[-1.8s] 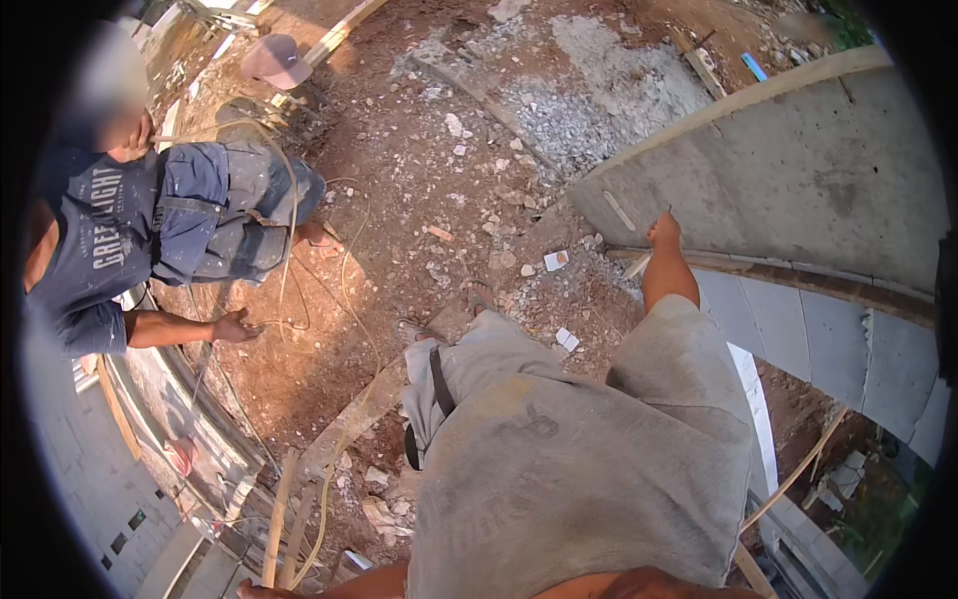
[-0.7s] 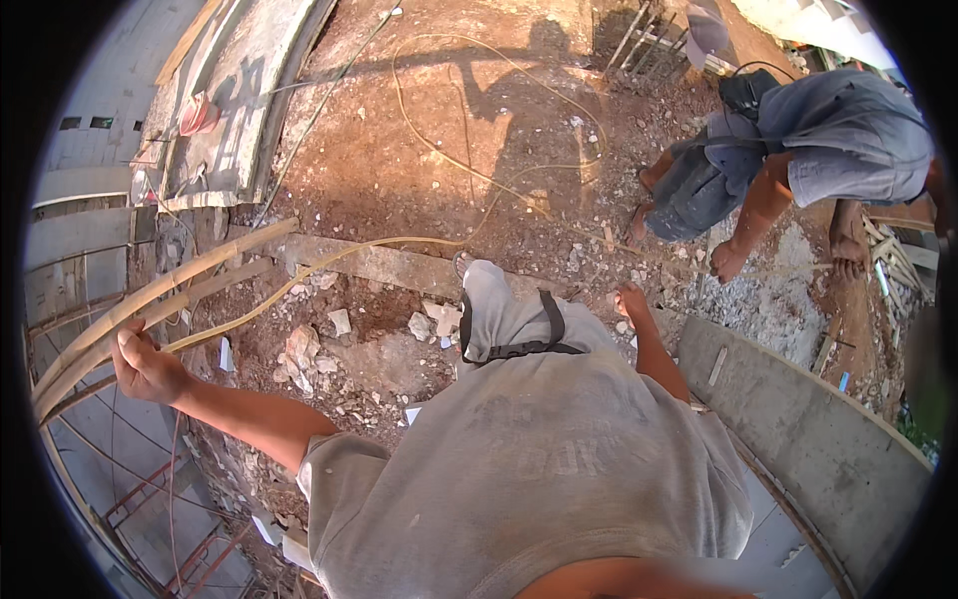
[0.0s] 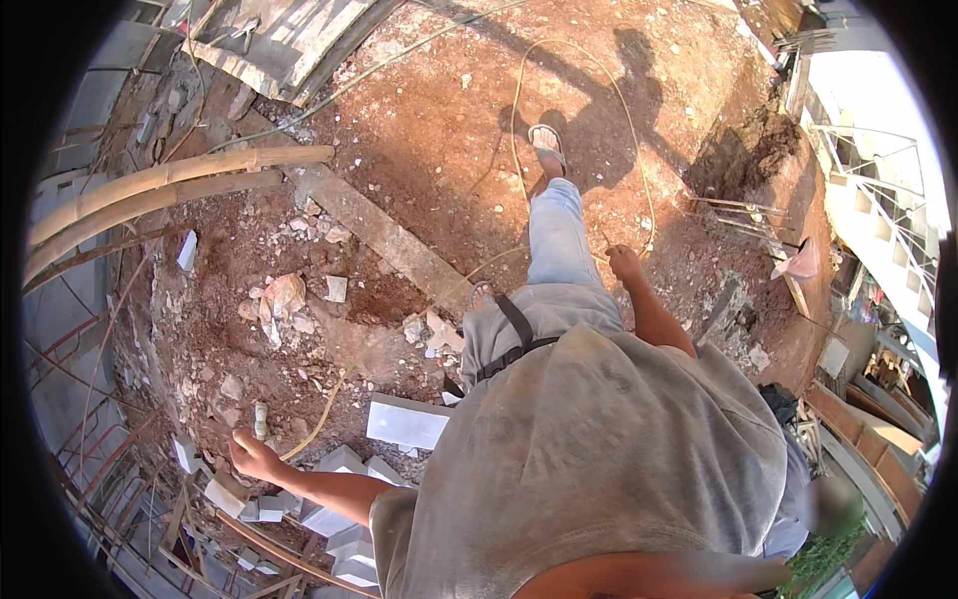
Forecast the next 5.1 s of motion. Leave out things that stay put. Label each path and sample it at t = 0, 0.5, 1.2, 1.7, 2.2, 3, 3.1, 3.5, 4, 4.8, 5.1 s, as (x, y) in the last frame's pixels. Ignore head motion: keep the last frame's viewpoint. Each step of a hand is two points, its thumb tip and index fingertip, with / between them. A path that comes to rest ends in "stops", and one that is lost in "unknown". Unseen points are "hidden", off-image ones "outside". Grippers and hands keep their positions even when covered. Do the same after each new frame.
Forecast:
yellowish clear water-level hose: (320, 422) (386, 253) (92, 111) hidden hidden hidden hidden hidden hidden (75, 144) (70, 157)
left hand: (235, 431)/(243, 430) (319, 287)/(338, 290) unknown
right hand: (610, 246)/(607, 249) (606, 4)/(604, 3) outside (194, 43)/(202, 42) (103, 108)/(114, 100) (94, 130)/(100, 126) (94, 110)/(98, 109) unknown

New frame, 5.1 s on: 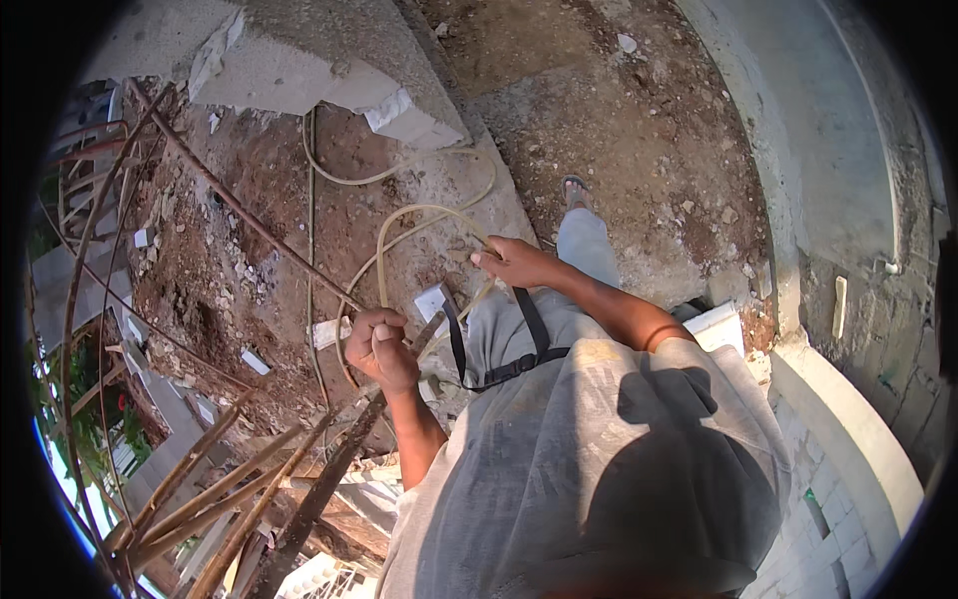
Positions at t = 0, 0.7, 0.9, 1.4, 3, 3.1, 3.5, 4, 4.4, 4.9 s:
yellowish clear water-level hose: (401, 211) (555, 236) (591, 390) (631, 467) (582, 432) (581, 436) (593, 443) (587, 448) (577, 479) (566, 471)
left hand: (379, 337)/(397, 329) (648, 395)/(657, 364) (661, 484)/(665, 455) (743, 537)/(733, 522) (607, 521)/(605, 506) (604, 522)/(603, 508) (597, 545)/(589, 548) (601, 540)/(603, 560) (603, 513)/(622, 525) (578, 484)/(581, 494)
right hand: (473, 258)/(489, 264) (565, 107)/(581, 89) (621, 272)/(612, 252) (662, 361)/(646, 343) (571, 362)/(565, 361) (571, 368)/(566, 366) (584, 397)/(580, 389) (585, 401)/(580, 396) (591, 405)/(587, 401) (592, 406)/(587, 407)

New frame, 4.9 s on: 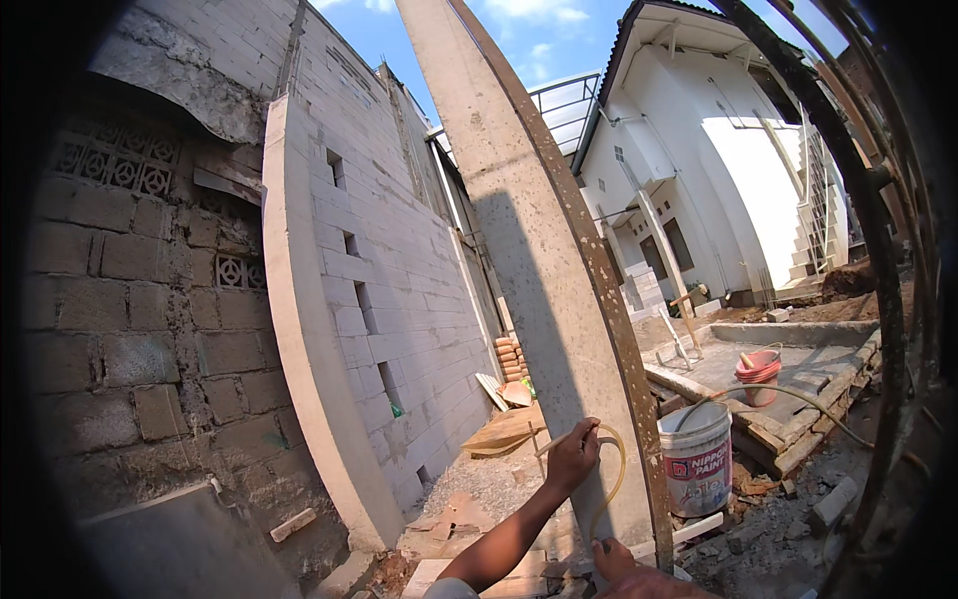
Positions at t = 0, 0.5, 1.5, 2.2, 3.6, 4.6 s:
yellowish clear water-level hose: (621, 455) (608, 465) (587, 510) (615, 489) (625, 486) (621, 498)
dark pencil: hidden hidden (600, 552) (623, 548) (631, 551) (647, 473)
left hand: (594, 432)/(590, 420) (588, 431)/(563, 419) (605, 467)/(607, 441) (609, 472)/(610, 423) (628, 472)/(616, 420) (627, 470)/(620, 426)
right hand: (593, 544)/(603, 546) (591, 549)/(601, 549) (595, 546)/(601, 553) (616, 540)/(617, 550) (623, 544)/(631, 546) (634, 469)/(639, 459)

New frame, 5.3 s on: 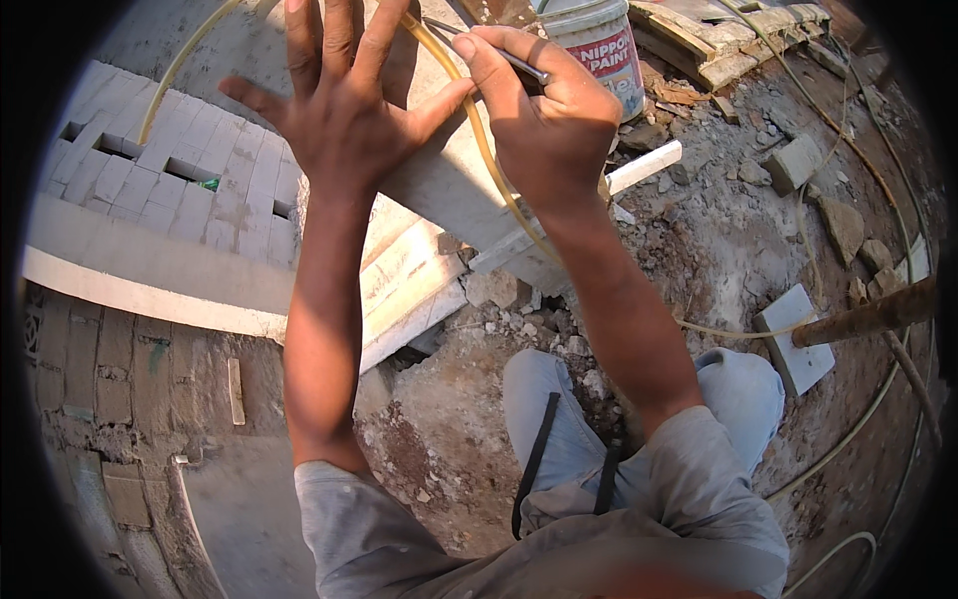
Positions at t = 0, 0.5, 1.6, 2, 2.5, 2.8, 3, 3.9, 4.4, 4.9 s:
dark pencil: (494, 52) (491, 43) (488, 40) (497, 40) (491, 39) (490, 41) (489, 34) (488, 37) (497, 30) (490, 39)
right hand: (467, 46)/(476, 39) (465, 41)/(477, 32) (458, 37)/(474, 25) (472, 32)/(478, 29) (466, 31)/(473, 28) (466, 30)/(470, 34) (464, 25)/(474, 23) (465, 31)/(471, 30) (472, 22)/(479, 19) (460, 37)/(473, 38)

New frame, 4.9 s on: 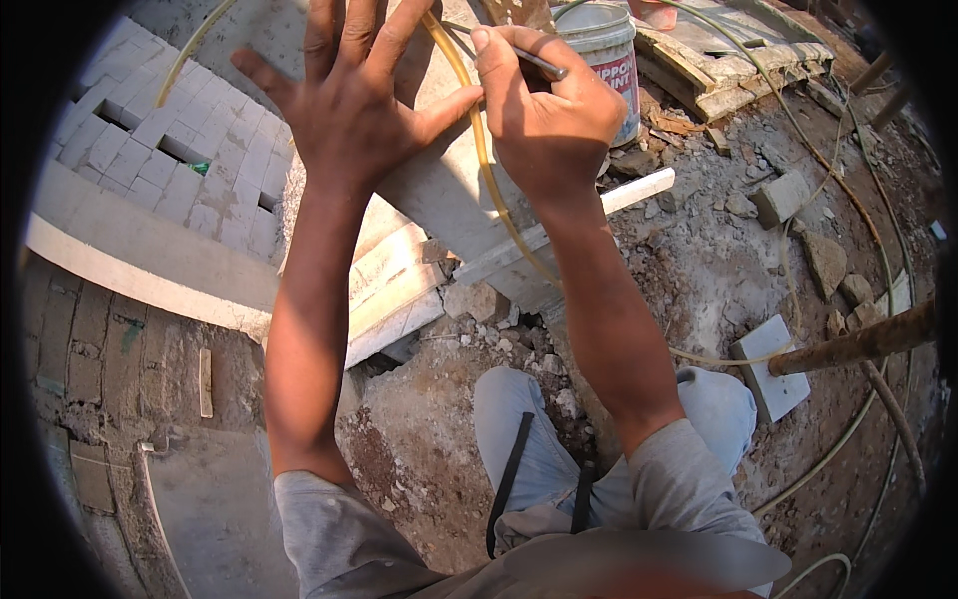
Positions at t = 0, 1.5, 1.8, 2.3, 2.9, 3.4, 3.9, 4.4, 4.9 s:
dark pencil: (509, 49) (507, 48) (527, 47) (510, 53) (524, 49) (511, 54) (528, 45) (518, 43) (530, 14)
right hand: (480, 44)/(492, 46) (479, 41)/(488, 45) (500, 32)/(511, 37) (480, 47)/(490, 50) (500, 40)/(507, 44) (486, 46)/(493, 47) (503, 32)/(513, 29) (489, 33)/(497, 32) (501, 12)/(507, 10)

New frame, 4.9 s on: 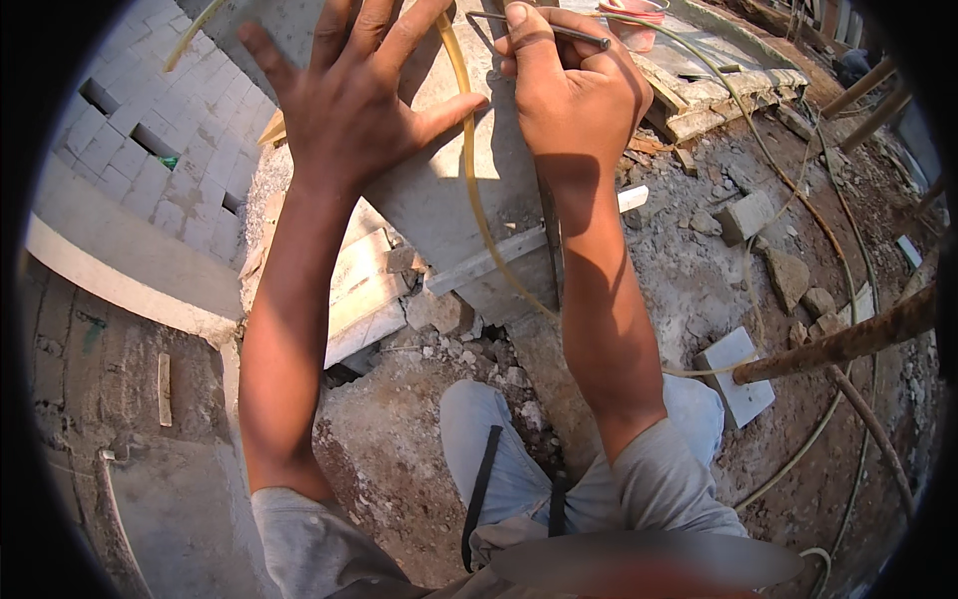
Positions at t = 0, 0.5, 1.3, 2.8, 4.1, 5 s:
yellowish clear water-level hose: (469, 147) (471, 146) hidden (388, 250) hidden outside
dark pencil: (542, 27) (529, 62) (541, 71) (462, 339) outside hidden
right hand: (515, 21)/(519, 21) (518, 50)/(517, 44) (525, 54)/(529, 57) (452, 315)/(466, 294) outside outside

